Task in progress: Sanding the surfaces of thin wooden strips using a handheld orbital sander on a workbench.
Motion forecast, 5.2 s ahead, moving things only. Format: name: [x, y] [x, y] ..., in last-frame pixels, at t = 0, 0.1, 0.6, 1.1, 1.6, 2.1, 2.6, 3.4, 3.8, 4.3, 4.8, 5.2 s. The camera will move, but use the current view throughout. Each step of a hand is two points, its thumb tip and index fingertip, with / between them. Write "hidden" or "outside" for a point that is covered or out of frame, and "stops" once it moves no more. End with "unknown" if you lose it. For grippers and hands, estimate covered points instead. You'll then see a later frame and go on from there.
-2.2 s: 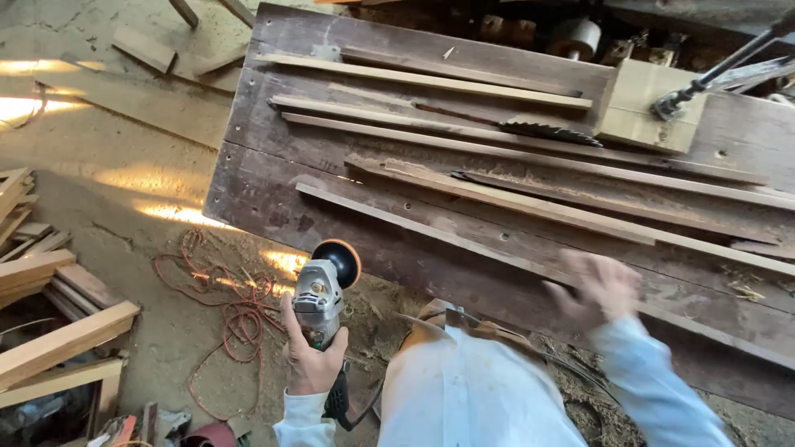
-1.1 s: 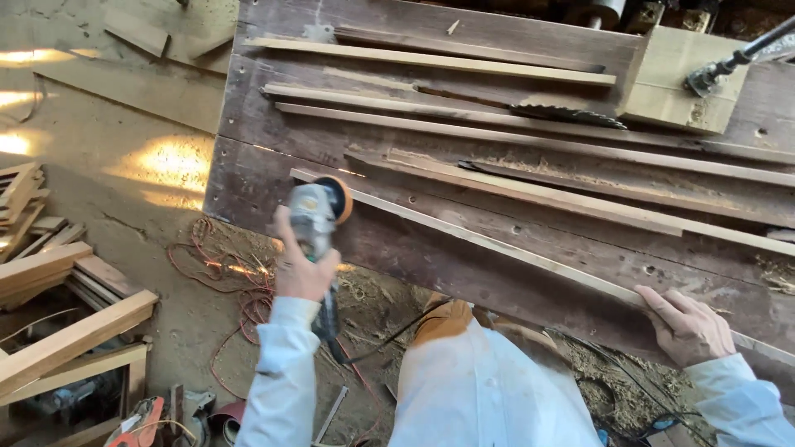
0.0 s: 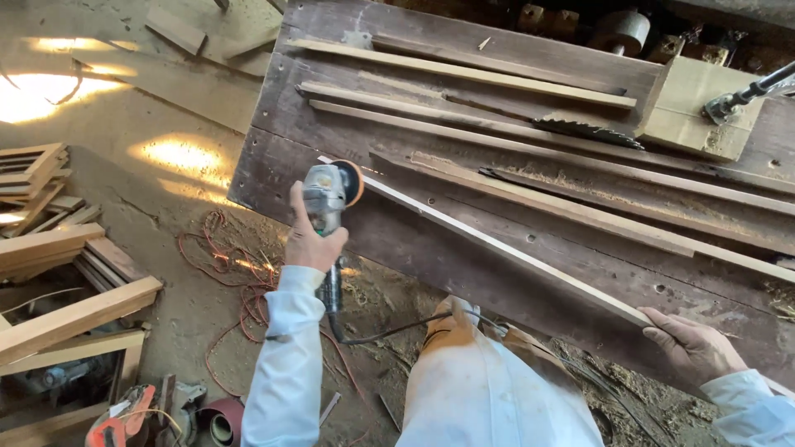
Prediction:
handheld sander with orange disc: [325, 207] [349, 215] [487, 284] [330, 198] [424, 246] [477, 280] [331, 199] [472, 279] [328, 198] [326, 201] [367, 222] [540, 349]
long pale wooden strip: [540, 267] [541, 266] [544, 281] [542, 281] [541, 283] [546, 284] [542, 290] [542, 285] [545, 290] [530, 310] [526, 312] [534, 315]
left hand: [337, 233]/[297, 183] [355, 248]/[318, 194] [475, 324]/[468, 265] [340, 227]/[303, 175] [419, 282]/[401, 228] [471, 320]/[462, 259] [340, 228]/[303, 175] [459, 318]/[457, 253] [340, 227]/[298, 176] [338, 230]/[296, 181] [374, 257]/[339, 202] [529, 386]/[531, 332]
right hand: [647, 336]/[643, 308] [649, 337]/[644, 308] [652, 352]/[645, 343] [654, 354]/[643, 350] [653, 354]/[646, 347] [651, 357]/[644, 352] [651, 366]/[643, 361] [647, 361]/[636, 355] [646, 369]/[637, 372] [638, 394]/[656, 432] [638, 392]/[660, 421] [638, 389]/[660, 420]

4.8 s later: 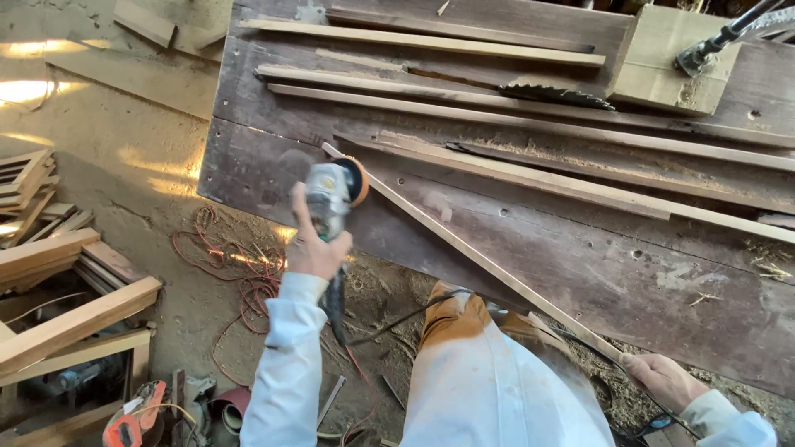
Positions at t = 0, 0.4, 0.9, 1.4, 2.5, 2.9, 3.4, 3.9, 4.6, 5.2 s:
handheld sander with orange disc: [329, 204] [513, 321] [327, 198] [499, 315] [515, 320] [477, 312] [407, 255] [329, 202] [415, 265] [362, 227]
long pale wooden strip: [512, 284] [518, 286] [517, 280] [532, 285] [542, 295] [524, 289] [520, 276] [516, 288] [517, 278] [513, 279]
left hand: [339, 239]/[298, 185] [503, 358]/[502, 304] [336, 232]/[295, 176] [493, 355]/[485, 295] [510, 359]/[501, 298] [462, 355]/[457, 297] [402, 293]/[382, 238] [339, 239]/[299, 182] [412, 298]/[390, 245] [365, 267]/[334, 207]
right hand: [624, 356]/[646, 383] [622, 353]/[645, 382] [622, 350]/[643, 384] [626, 359]/[648, 371] [625, 371]/[628, 354] [618, 367]/[616, 371] [621, 356]/[629, 367] [616, 357]/[628, 371] [622, 350]/[614, 356] [620, 353]/[614, 357]

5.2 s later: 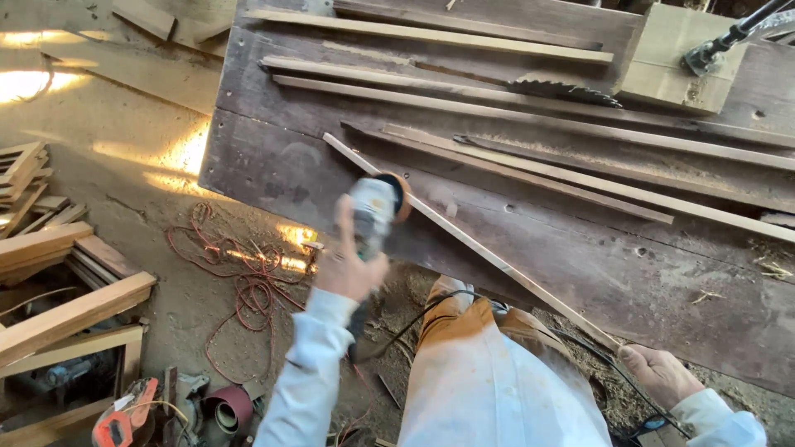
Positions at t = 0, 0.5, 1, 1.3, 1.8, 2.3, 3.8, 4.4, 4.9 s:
handheld sander with orange disc: [370, 219] [503, 308] [342, 192] [371, 205] [487, 283] [350, 188] outside [677, 409] [516, 256]
long pale wooden strip: [515, 276] [536, 276] [530, 280] [526, 277] [533, 273] [529, 271] [584, 277] [550, 235] [552, 236]
left hand: [373, 259]/[342, 198] [493, 345]/[489, 292] [348, 228]/[313, 168] [372, 240]/[343, 178] [469, 325]/[472, 269] [354, 224]/[321, 162] outside/[794, 437] [428, 204]/[428, 196] [426, 207]/[425, 202]
right hand: [623, 350]/[616, 354] [619, 355]/[611, 363] [634, 348]/[646, 380] [632, 351]/[640, 382] [637, 343]/[649, 377] [637, 347]/[632, 369] [687, 382]/[684, 362] [628, 417]/[637, 423] [486, 280]/[522, 277]

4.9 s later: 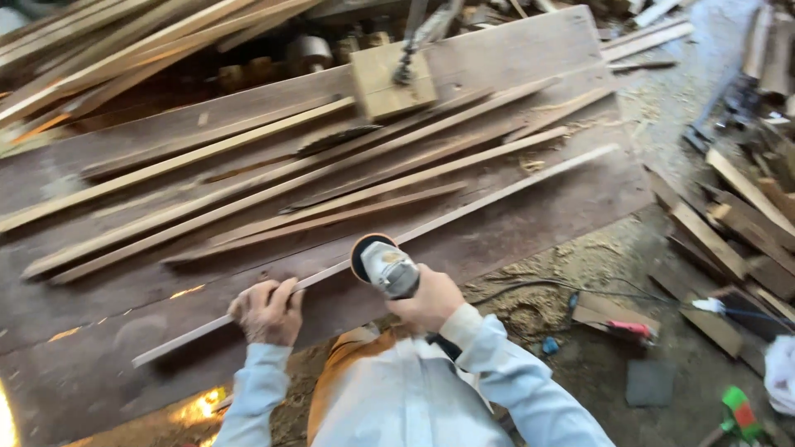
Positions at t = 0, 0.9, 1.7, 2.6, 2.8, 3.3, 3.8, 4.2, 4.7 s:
handheld sander with orange disc: [391, 272] [642, 173] [414, 282] [548, 211] [575, 194] [645, 155] [615, 179] [460, 251] [433, 271]
long pale wooden strip: [404, 238] [404, 241] [430, 239] [426, 239] [425, 237] [433, 237] [437, 233] [423, 243] [427, 236]
left hand: [299, 288]/[295, 284] [291, 289]/[289, 287] [322, 299]/[319, 287] [322, 299]/[320, 287] [321, 300]/[320, 287] [321, 299]/[318, 286] [331, 293]/[327, 284] [330, 298]/[326, 288] [324, 293]/[322, 277]
right hand: [384, 306]/[407, 282] [624, 186]/[633, 191] [415, 309]/[438, 292] [535, 232]/[540, 232] [559, 216]/[564, 218] [627, 172]/[633, 174] [601, 201]/[609, 201] [459, 285]/[479, 269] [436, 297]/[452, 279]

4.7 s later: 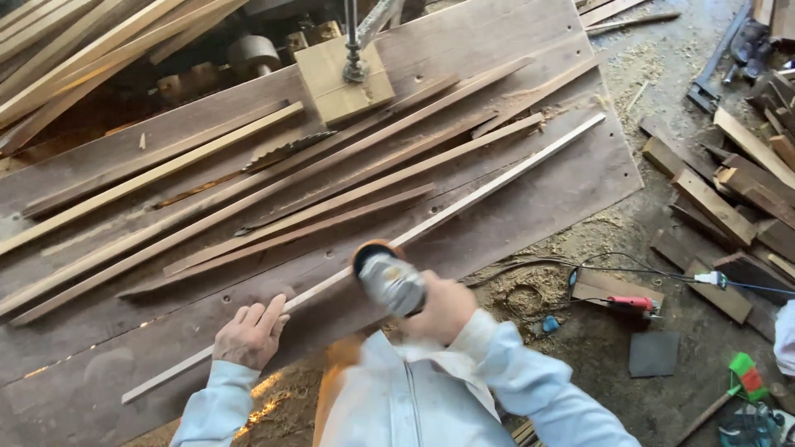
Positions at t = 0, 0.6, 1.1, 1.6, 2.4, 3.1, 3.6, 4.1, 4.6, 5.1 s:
handheld sander with orange disc: [395, 286] [581, 178] [374, 307] [563, 194] [403, 266] [432, 267] [612, 175] [406, 281] [498, 215] [618, 162]
long pale wooden strip: [390, 246] [404, 250] [404, 251] [402, 252] [408, 245] [386, 256] [401, 253] [396, 249] [394, 249] [393, 255]
left hand: [283, 314]/[282, 297] [293, 313]/[282, 315] [295, 312]/[292, 297] [294, 314]/[290, 295] [296, 310]/[294, 292] [278, 334]/[271, 328] [284, 330]/[282, 315] [288, 322]/[286, 302] stops
right hand: [398, 315]/[418, 291] [567, 206]/[572, 202] [387, 341]/[405, 314] [551, 222]/[555, 224] [414, 301]/[423, 281] [436, 300]/[444, 284] [592, 195]/[603, 198] [405, 319]/[414, 306] [490, 249]/[493, 250] [597, 177]/[610, 182]

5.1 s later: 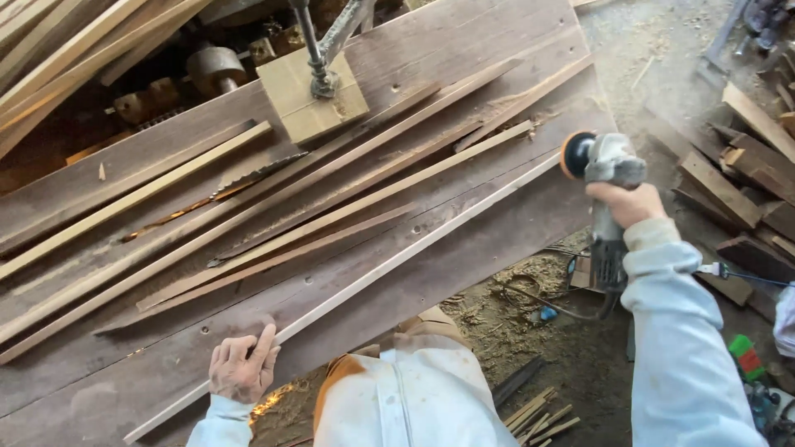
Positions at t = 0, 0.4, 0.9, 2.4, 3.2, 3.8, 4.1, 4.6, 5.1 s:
handheld sander with orange disc: [612, 173] [410, 282] [361, 337] [621, 339] [587, 337] [610, 336] [602, 347] [369, 317] [384, 299]
long pale wooden strip: [379, 271] [375, 266] [367, 263] [225, 203] [203, 208] stops
medium tan wooden strip: [348, 210] [348, 210] [348, 210] [348, 210] [334, 215] [336, 216] [392, 247] [401, 260] [403, 258]
left hand: [277, 348]/[272, 327] [275, 347]/[271, 327] [258, 356]/[261, 338] [92, 278]/[75, 269] [241, 287]/[237, 283] [225, 282]/[217, 275] [283, 319]/[282, 312] [264, 341]/[256, 328] [259, 337]/[253, 329]
right hand: [590, 190]/[604, 193] [413, 317]/[425, 298] [360, 381]/[389, 341] [598, 342]/[599, 341] [560, 339]/[563, 342] [581, 343]/[581, 344] [572, 357]/[571, 362] [358, 362]/[385, 327] [386, 335]/[390, 331]

